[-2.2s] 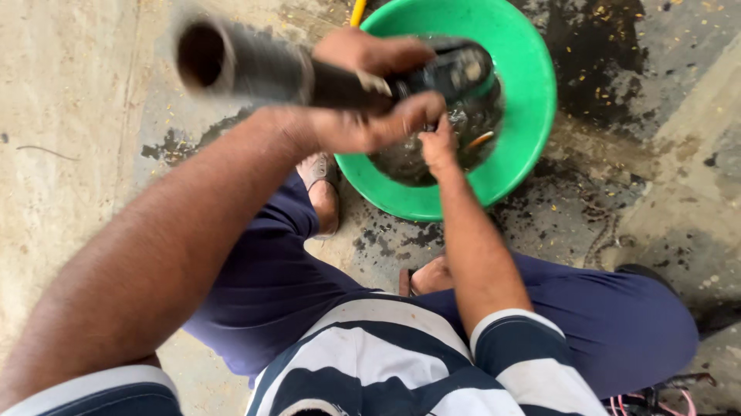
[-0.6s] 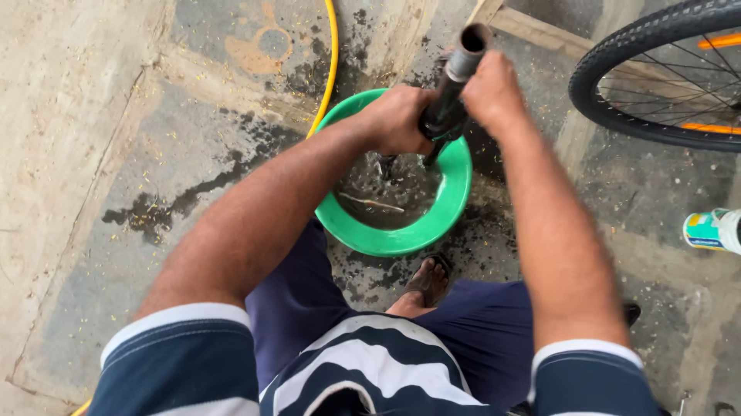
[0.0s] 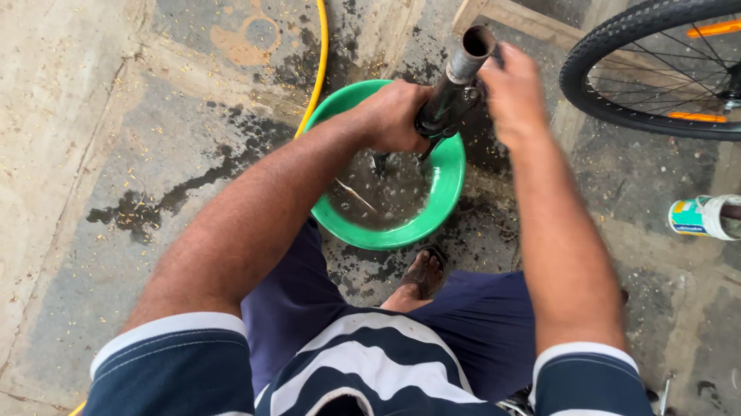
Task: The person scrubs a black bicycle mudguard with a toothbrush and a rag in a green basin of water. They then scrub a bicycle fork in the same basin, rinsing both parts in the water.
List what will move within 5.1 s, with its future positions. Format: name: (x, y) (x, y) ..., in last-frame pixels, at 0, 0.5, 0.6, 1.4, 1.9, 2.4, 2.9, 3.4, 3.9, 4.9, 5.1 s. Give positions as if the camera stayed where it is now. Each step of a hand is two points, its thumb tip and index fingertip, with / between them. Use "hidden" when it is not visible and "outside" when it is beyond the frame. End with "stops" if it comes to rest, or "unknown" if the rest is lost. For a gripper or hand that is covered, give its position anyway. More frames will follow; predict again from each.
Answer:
black bicycle fork: (438, 116) (424, 115) (424, 114) (405, 89) (415, 78) (425, 69) (417, 78) (410, 73) (383, 93) (381, 73) (385, 79)
dark wet rag: (494, 55) (469, 53) (471, 57) (402, 215) (431, 97) (455, 73) (459, 51) (421, 50) (422, 86) (411, 136) (423, 68)
left hand: (424, 144)/(432, 114) (413, 143)/(420, 110) (413, 145)/(418, 111) (382, 38)/(409, 49) (398, 26)/(381, 29) (394, 23)/(387, 32) (390, 26)/(410, 35) (381, 33)/(429, 36) (357, 33)/(392, 43) (404, 63)/(386, 51) (420, 56)/(397, 55)
right hand: (482, 59)/(475, 48) (456, 59)/(456, 56) (466, 65)/(462, 62) (402, 212)/(394, 197) (411, 106)/(429, 81) (436, 68)/(452, 66) (440, 43)/(446, 30) (399, 35)/(412, 21) (389, 87)/(396, 61) (399, 145)/(413, 126) (402, 72)/(415, 66)

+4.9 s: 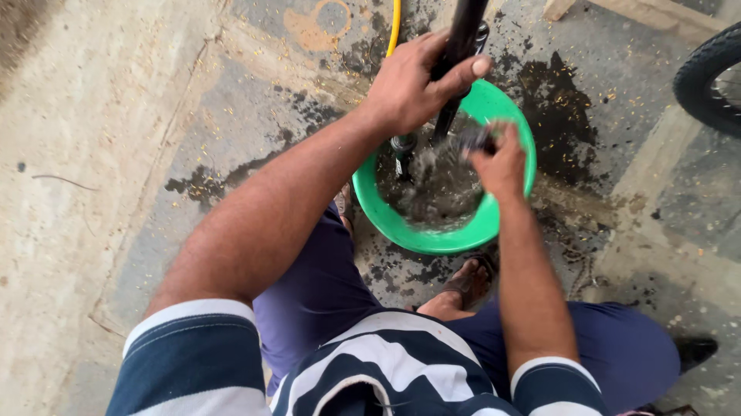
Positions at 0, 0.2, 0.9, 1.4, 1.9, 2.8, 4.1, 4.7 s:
black bicycle fork: (452, 75) (455, 82) (450, 106) (433, 95) (445, 100) stops
dark wet rag: (477, 142) (501, 72) (494, 95) (456, 144) (473, 120) (468, 120) (445, 184) (445, 184)
left hand: (480, 67)/(461, 49) (499, 61)/(473, 54) (516, 64)/(494, 42) (502, 49)/(481, 30) (515, 59)/(495, 28) (505, 73)/(486, 51) (512, 68)/(496, 41) (514, 70)/(501, 38)
right hand: (462, 148)/(482, 128) (476, 71)/(493, 64) (483, 83)/(498, 72) (450, 148)/(461, 139) (456, 114)/(476, 113) (478, 103)/(480, 81) (486, 109)/(486, 108) (472, 106)/(482, 100)

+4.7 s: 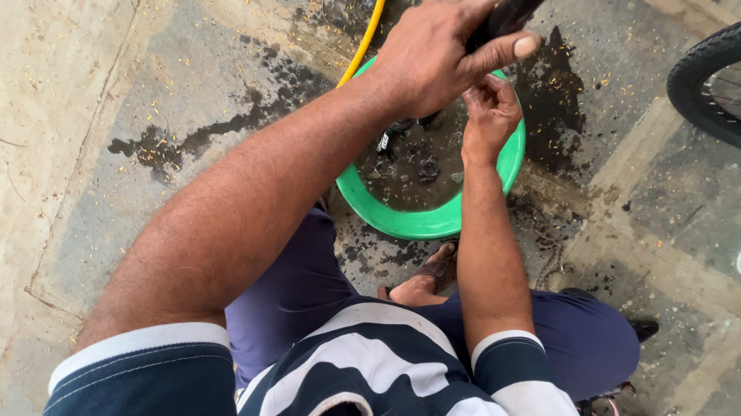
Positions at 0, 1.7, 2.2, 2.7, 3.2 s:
black bicycle fork: (440, 79) (416, 96) (410, 93) (404, 89) (398, 76)
dark wet rag: (425, 168) (454, 149) (449, 112) (441, 161) hidden
left hand: (526, 50)/(514, 8) (452, 50)/(454, 37) unknown
right hand: (465, 82)/(477, 77) (462, 143)/(459, 121) (447, 108)/(456, 89) (439, 146)/(446, 145) (425, 189)/(421, 179)

